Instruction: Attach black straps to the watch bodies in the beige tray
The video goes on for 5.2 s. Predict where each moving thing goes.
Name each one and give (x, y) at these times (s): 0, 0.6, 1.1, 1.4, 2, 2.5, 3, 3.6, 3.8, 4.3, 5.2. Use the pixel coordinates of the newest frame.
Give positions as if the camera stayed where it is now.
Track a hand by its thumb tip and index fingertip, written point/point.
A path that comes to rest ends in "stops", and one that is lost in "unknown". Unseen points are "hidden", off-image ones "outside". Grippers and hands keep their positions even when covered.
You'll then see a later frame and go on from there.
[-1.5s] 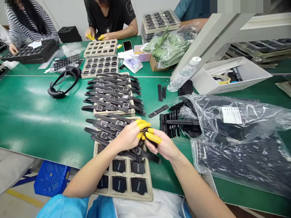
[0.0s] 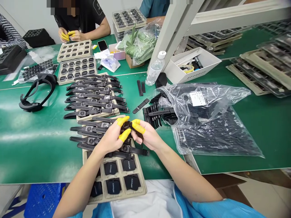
black smartwatch body: (126, 125) (103, 115) (127, 128) (128, 127) (129, 129) (109, 130) (88, 160) (90, 157) stops
black smartwatch body: (129, 165) (129, 165) (129, 165) (129, 165) (129, 165) (129, 165) (129, 165) (129, 165) (128, 164) (128, 166) (129, 127)
black perforated watch strap: (138, 133) (120, 128) hidden hidden hidden hidden (75, 156) (77, 154) stops
black buckle watch strap: hidden (133, 126) (134, 136) (135, 134) (135, 136) (126, 131) (104, 161) (105, 158) (105, 158) (105, 158) hidden
black perforated watch strap: hidden hidden hidden hidden hidden hidden hidden hidden hidden (151, 109) (139, 139)
left hand: (126, 129)/(129, 119) (109, 113)/(107, 110) (121, 129)/(132, 121) (123, 130)/(132, 119) (127, 134)/(134, 122) (99, 132)/(106, 125) (81, 156)/(83, 156) (118, 176)/(119, 173) (123, 174)/(123, 174) (127, 172)/(127, 171) (124, 130)/(136, 121)
right hand: (132, 124)/(131, 128) (131, 126)/(131, 128) (128, 131)/(128, 132) (130, 129)/(132, 131) (130, 128)/(130, 131) (126, 135)/(124, 134) (110, 164)/(112, 166) (142, 115)/(145, 108) (144, 112)/(145, 108) (144, 112)/(143, 110) (131, 129)/(131, 133)

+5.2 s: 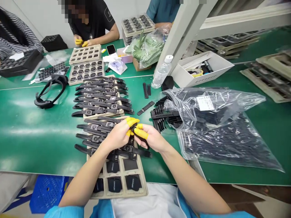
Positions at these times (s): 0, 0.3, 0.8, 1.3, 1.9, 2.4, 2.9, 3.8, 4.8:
black smartwatch body: (133, 127) (133, 124) (134, 126) (127, 124) (101, 111) (134, 126) (133, 126) (135, 125) (126, 118)
black perforated watch strap: (142, 139) (142, 135) (143, 133) (144, 132) (122, 121) hidden hidden hidden hidden
black buckle watch strap: hidden hidden hidden hidden (147, 126) (142, 135) (141, 134) (142, 132) (143, 124)
left hand: (129, 130)/(140, 122) (130, 127)/(139, 120) (133, 130)/(138, 121) (135, 127)/(134, 121) (110, 108)/(107, 107) (129, 129)/(139, 121) (129, 128)/(140, 120) (131, 128)/(139, 119) (126, 124)/(132, 111)
right hand: (135, 128)/(135, 133) (136, 125)/(137, 130) (138, 124)/(139, 130) (139, 124)/(138, 130) (140, 122)/(143, 125) (134, 129)/(137, 133) (135, 129)/(136, 132) (138, 126)/(140, 129) (144, 131)/(142, 128)

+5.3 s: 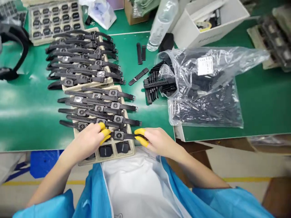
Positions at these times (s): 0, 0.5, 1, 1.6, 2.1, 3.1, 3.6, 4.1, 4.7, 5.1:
black smartwatch body: (103, 136) (104, 136) (107, 136) (75, 128) (120, 88) (123, 89) (124, 91) (127, 92) stops
black buckle watch strap: (139, 76) (139, 76) (138, 80) (152, 79) (135, 98) (136, 98) (134, 99) (135, 99) stops
black perforated watch strap: hidden hidden hidden (155, 72) (133, 94) (133, 94) (131, 97) stops
left hand: (104, 135)/(107, 135) (101, 142)/(106, 145) (105, 142)/(109, 144) (79, 130)/(85, 125) (122, 90)/(127, 81) (121, 93)/(129, 83) (122, 93)/(130, 83) (121, 94)/(130, 84) (123, 95)/(129, 88) (123, 96)/(130, 88)
right hand: (138, 137)/(135, 136) (149, 88)/(145, 83) (146, 78)/(142, 77) (152, 66)/(150, 70) (131, 90)/(130, 95) (131, 90)/(131, 96) (129, 92)/(130, 97) (132, 89)/(133, 95) (128, 90)/(130, 97) (129, 90)/(131, 96)

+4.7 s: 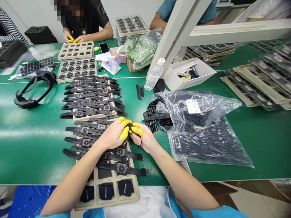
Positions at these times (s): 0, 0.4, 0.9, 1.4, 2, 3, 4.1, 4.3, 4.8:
black smartwatch body: (129, 126) (130, 126) (113, 117) (128, 124) (129, 126) (115, 129) (105, 173) stops
black buckle watch strap: (138, 137) (138, 135) (136, 136) (136, 135) (137, 133) (128, 132) (122, 178) stops
black perforated watch strap: (135, 132) (136, 131) (125, 126) hidden hidden (99, 126) (93, 168) stops
left hand: (127, 128)/(132, 122) (127, 130)/(134, 123) (119, 115)/(116, 114) (125, 128)/(133, 120) (127, 129)/(134, 120) (96, 133)/(102, 130) (82, 182)/(87, 179) (82, 181)/(88, 176) (77, 179)/(81, 181)
right hand: (131, 126)/(134, 131) (133, 126)/(134, 130) (129, 128)/(129, 135) (130, 128)/(130, 131) (132, 126)/(134, 130) (128, 140)/(128, 143) (152, 123)/(151, 116) (148, 118)/(147, 113) (146, 114)/(149, 112)

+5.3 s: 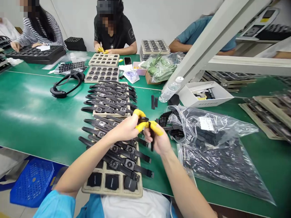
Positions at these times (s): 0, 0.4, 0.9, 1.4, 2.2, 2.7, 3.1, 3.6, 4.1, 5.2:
black smartwatch body: (143, 121) (142, 127) (144, 127) (142, 128) (121, 108) (142, 127) (142, 126) (142, 128) (140, 123) (96, 160)
black perforated watch strap: (152, 137) (153, 134) (155, 133) (155, 135) (139, 121) hidden hidden hidden hidden (82, 153)
black buckle watch strap: hidden hidden hidden hidden (148, 137) (147, 138) (148, 135) (148, 136) (148, 130) (108, 169)
left hand: (143, 125)/(144, 120) (137, 127)/(148, 123) (139, 127)/(148, 122) (141, 129)/(146, 125) (126, 104)/(118, 105) (140, 127)/(148, 122) (139, 127)/(149, 122) (141, 131)/(148, 124) (137, 124)/(145, 116) (88, 154)/(86, 157)
right hand: (151, 123)/(148, 127) (146, 129)/(145, 133) (149, 127)/(148, 131) (147, 127)/(147, 132) (145, 128)/(144, 136) (146, 129)/(144, 131) (148, 128)/(147, 131) (146, 127)/(147, 131) (146, 129)/(145, 130) (172, 128)/(171, 125)

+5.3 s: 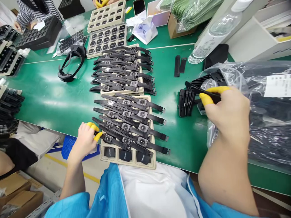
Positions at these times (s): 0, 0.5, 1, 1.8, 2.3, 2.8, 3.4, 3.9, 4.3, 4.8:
black smartwatch body: (143, 157) (144, 156) (156, 148) (154, 105) (155, 106) (154, 105) (118, 84) (157, 106) (156, 105) (159, 106)
black perforated watch strap: (200, 91) (193, 99) (182, 103) (162, 116) (164, 115) (164, 114) (137, 97) hidden hidden hidden
black buckle watch strap: hidden hidden hidden hidden hidden hidden (167, 104) (166, 116) (166, 114) (168, 113)
left hand: (98, 132)/(98, 132) (144, 167)/(137, 164) (158, 147)/(156, 144) (148, 106)/(162, 99) (151, 108)/(162, 98) (151, 108)/(159, 99) (129, 82)/(124, 81) (150, 106)/(166, 99) (151, 107)/(165, 99) (154, 110)/(167, 99)
right hand: (201, 96)/(203, 91) (192, 90)/(197, 89) (184, 93)/(182, 96) (159, 108)/(157, 111) (161, 106)/(161, 110) (159, 105)/(159, 110) (161, 104)/(161, 108) (160, 107)/(159, 111) (161, 107)/(160, 111) (162, 105)/(163, 110)

